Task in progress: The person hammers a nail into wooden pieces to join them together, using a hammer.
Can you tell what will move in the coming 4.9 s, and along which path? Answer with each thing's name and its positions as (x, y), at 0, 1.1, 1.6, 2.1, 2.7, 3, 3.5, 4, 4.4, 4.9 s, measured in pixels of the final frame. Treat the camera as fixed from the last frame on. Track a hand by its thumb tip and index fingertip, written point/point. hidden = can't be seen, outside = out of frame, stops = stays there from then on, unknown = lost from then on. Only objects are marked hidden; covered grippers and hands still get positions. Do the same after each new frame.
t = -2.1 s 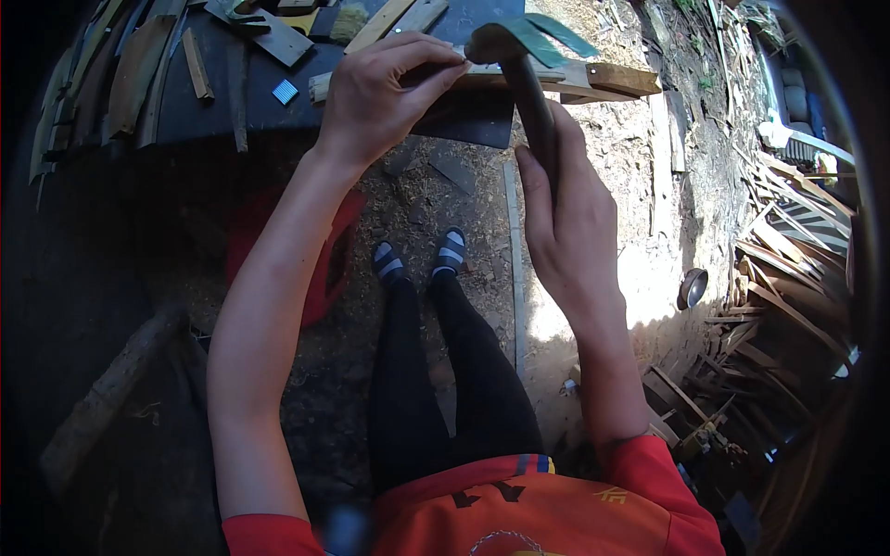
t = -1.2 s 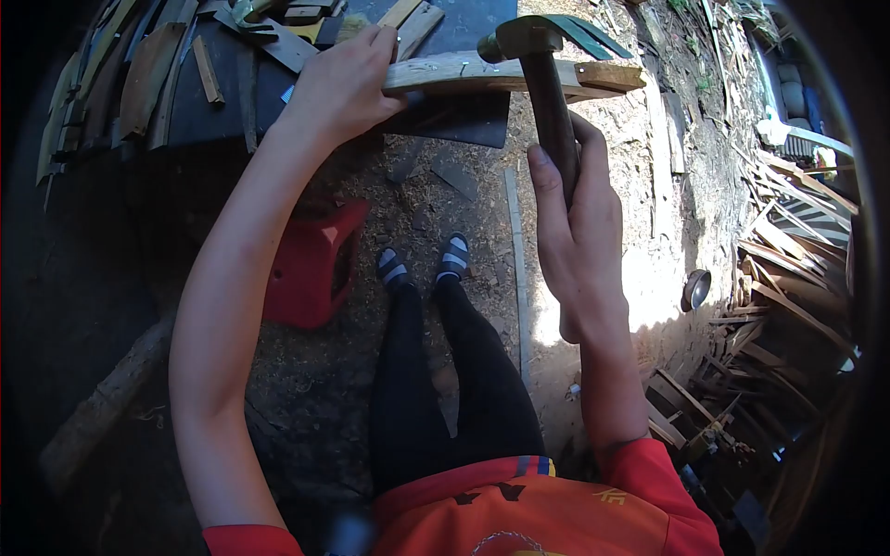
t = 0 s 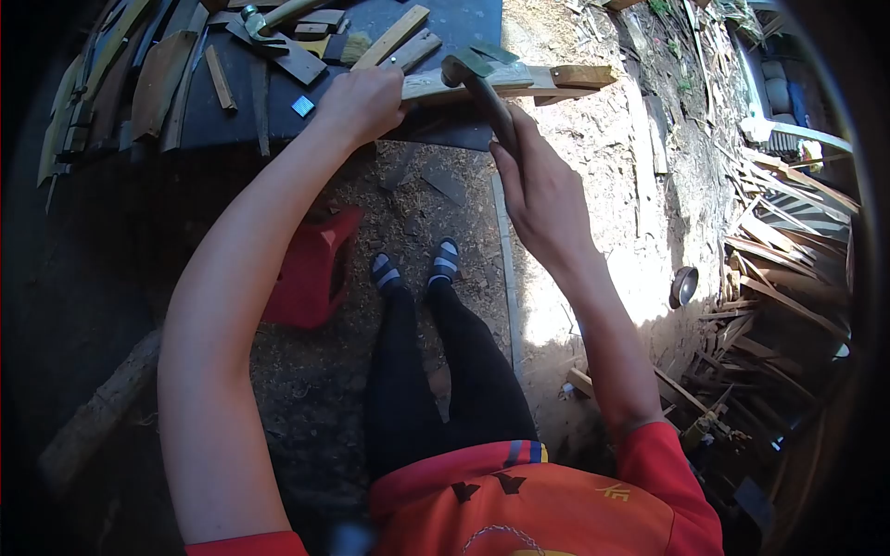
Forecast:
claw hammer with dark wooden handle: (501, 122) (575, 109) (533, 120) (504, 139) (547, 192) (529, 214) (530, 233) (531, 236) (543, 233) (547, 223)
joined wooden pieces: (470, 85) (469, 84) (465, 84) (466, 89) (473, 78) (473, 71) (493, 80) (497, 83) (504, 9) outside
left hand: (398, 104)/(386, 89) (398, 105)/(385, 93) (398, 104)/(386, 91) (398, 103)/(387, 89) (401, 94)/(380, 80) (410, 90)/(381, 80) (438, 99)/(377, 85) (416, 113)/(389, 96) (447, 77)/(427, 65) (447, 72)/(427, 65)
right hand: (502, 156)/(511, 110) (558, 123)/(573, 99) (519, 139)/(531, 110) (496, 159)/(508, 129) (539, 195)/(545, 186) (523, 220)/(529, 204) (524, 237)/(532, 222) (526, 239)/(531, 223) (537, 236)/(542, 220) (544, 225)/(542, 216)

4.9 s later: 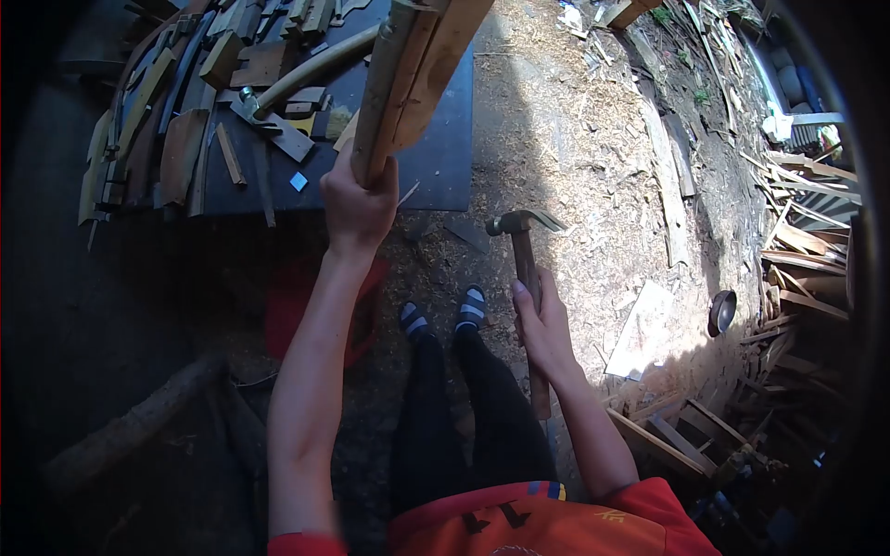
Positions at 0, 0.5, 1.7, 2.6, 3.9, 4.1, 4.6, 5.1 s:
claw hammer with dark wooden handle: (527, 278) (533, 266) (389, 82) (377, 85) stops
joined wooden pieces: (414, 69) (430, 136) (399, 144) stops
small shiny blue strip of nails: (298, 181) (298, 181) (297, 174) (315, 186) (315, 191) (312, 185) (301, 171) (300, 162)
left hand: (392, 151)/(377, 146) (369, 202)/(349, 186) (293, 187)/(283, 177) (298, 201)/(296, 190) (300, 217)/(294, 209) (296, 211)/(289, 206) (285, 195)/(279, 189) (279, 180)/(273, 177)
right hand: (518, 282)/(523, 271) (514, 268)/(524, 255) (369, 97)/(349, 79) (308, 184)/(311, 181) (303, 210)/(312, 203) (294, 203)/(297, 193) (279, 188)/(285, 179) (292, 190)/(291, 169)

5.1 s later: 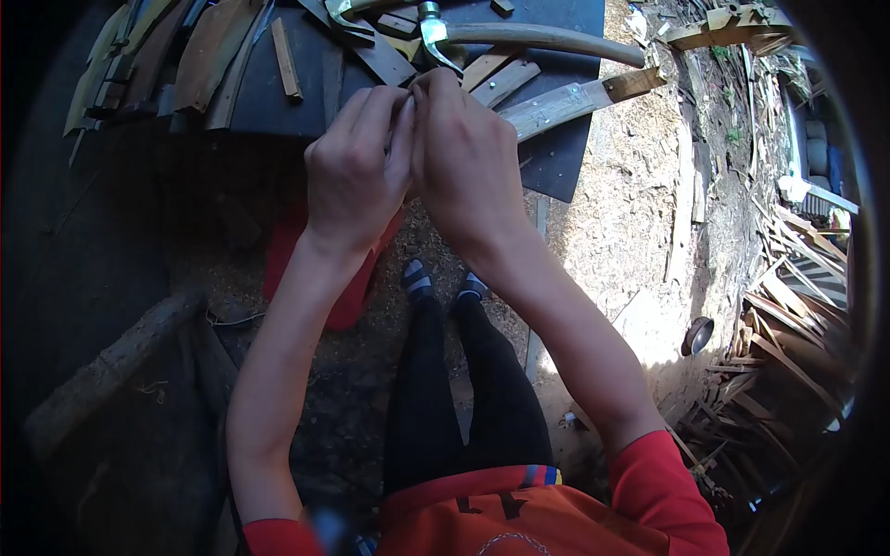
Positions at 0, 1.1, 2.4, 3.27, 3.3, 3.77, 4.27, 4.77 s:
small shiny blue strip of nails: (412, 90) (413, 72) (383, 96) stops
small steel nail: hidden hidden (536, 133) (438, 93) (433, 86) (383, 42) (546, 131) (573, 179)
left hand: (412, 107)/(405, 101) (394, 66)/(388, 62) (526, 170)/(526, 167) (431, 106)/(434, 96) (428, 101)/(430, 91) (391, 52)/(387, 45) (549, 155)/(551, 140) (566, 185)/(570, 175)
right hand: (418, 127)/(430, 99) (423, 36)/(427, 44) (568, 135)/(522, 134) outside outside outside outside (701, 147)/(677, 138)

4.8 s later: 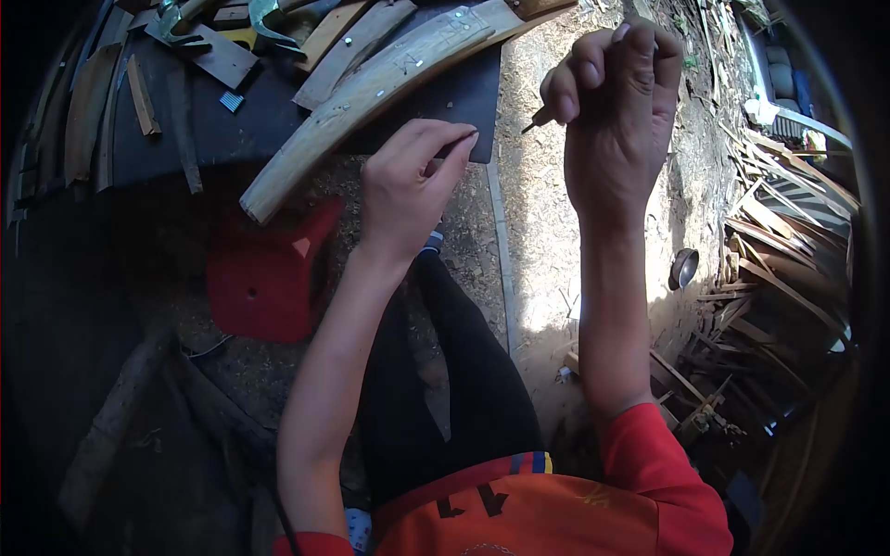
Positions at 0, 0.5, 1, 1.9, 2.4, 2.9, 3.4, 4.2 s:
slim pen-like tool with dark tip: (553, 108) (545, 113) (536, 118) (558, 126) (563, 126) outside (325, 3) (178, 87)
small steel nail: (476, 132) (476, 128) (476, 134) (482, 131) (474, 134) (440, 116) (56, 264) (130, 144)
left hand: (467, 142)/(470, 127) (465, 141)/(470, 127) (463, 146)/(472, 131) (469, 144)/(468, 132) (461, 145)/(463, 132) (429, 135)/(427, 121) (69, 300)/(74, 283) (126, 160)/(137, 152)
right hand: (659, 46)/(615, 38) (635, 78)/(592, 130) (621, 68)/(577, 131) (618, 101)/(571, 138) (663, 110)/(604, 137) outside outside (188, 98)/(198, 81)

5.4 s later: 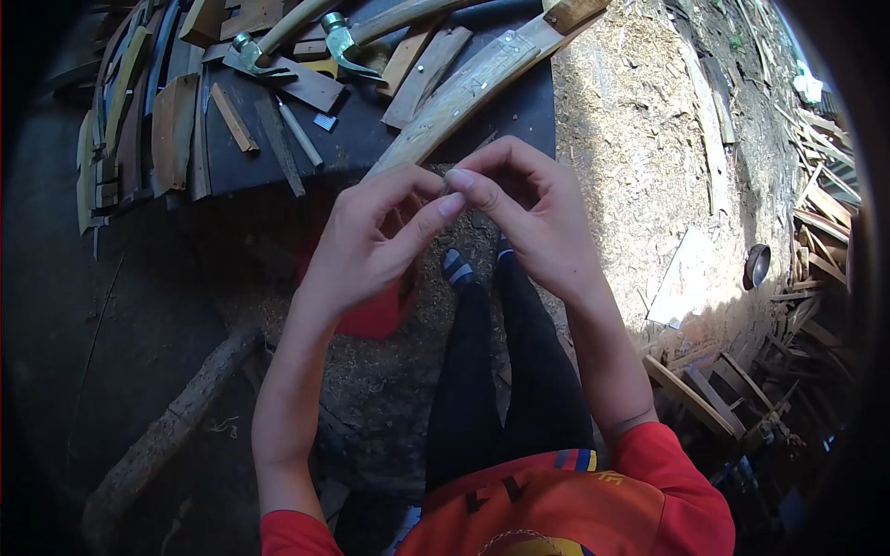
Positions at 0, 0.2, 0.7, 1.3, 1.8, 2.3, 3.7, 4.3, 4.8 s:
claw hammer with dark wooden handle: (403, 17) (403, 17) (403, 17) (403, 17) (413, 7) hidden (617, 167) (606, 119) (588, 110)
small steel nail: (452, 188) (458, 184) (465, 158) (402, 145) (331, 144) hidden (498, 62) (502, 63) (505, 67)
left hand: (447, 205)/(444, 195) (448, 197)/(455, 204) (353, 132)/(348, 126) (408, 168)/(399, 141) (332, 165)/(329, 145) unknown
right hand: (464, 177)/(459, 171) (465, 185)/(460, 180) (486, 153)/(480, 146) (437, 141)/(416, 135) (403, 12)/outside unknown

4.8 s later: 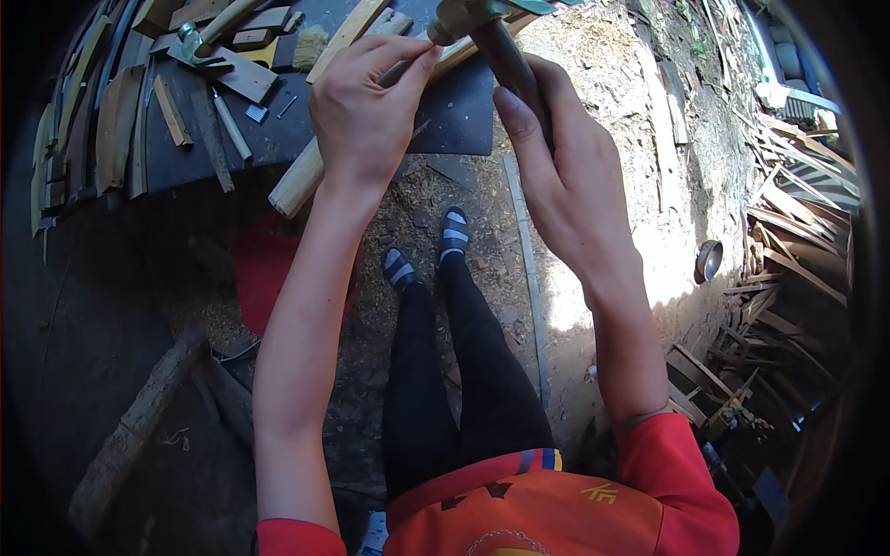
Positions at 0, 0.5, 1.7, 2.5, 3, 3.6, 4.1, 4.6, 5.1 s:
claw hammer with dark wooden handle: (523, 89) (536, 77) (537, 91) (623, 27) (609, 51) (511, 90) (610, 34) (626, 26) (511, 77)
left hand: (433, 55)/(426, 47) (431, 58)/(427, 49) (435, 78)/(397, 33) (420, 90)/(372, 72) (417, 91)/(374, 68) stops
right hand: (510, 101)/(516, 72) (516, 92)/(523, 54) (518, 105)/(526, 61) (569, 70)/(582, 4) (548, 81)/(566, 19) (507, 114)/(519, 58) (570, 67)/(581, 25) (565, 45)/(575, 5) (506, 89)/(520, 54)

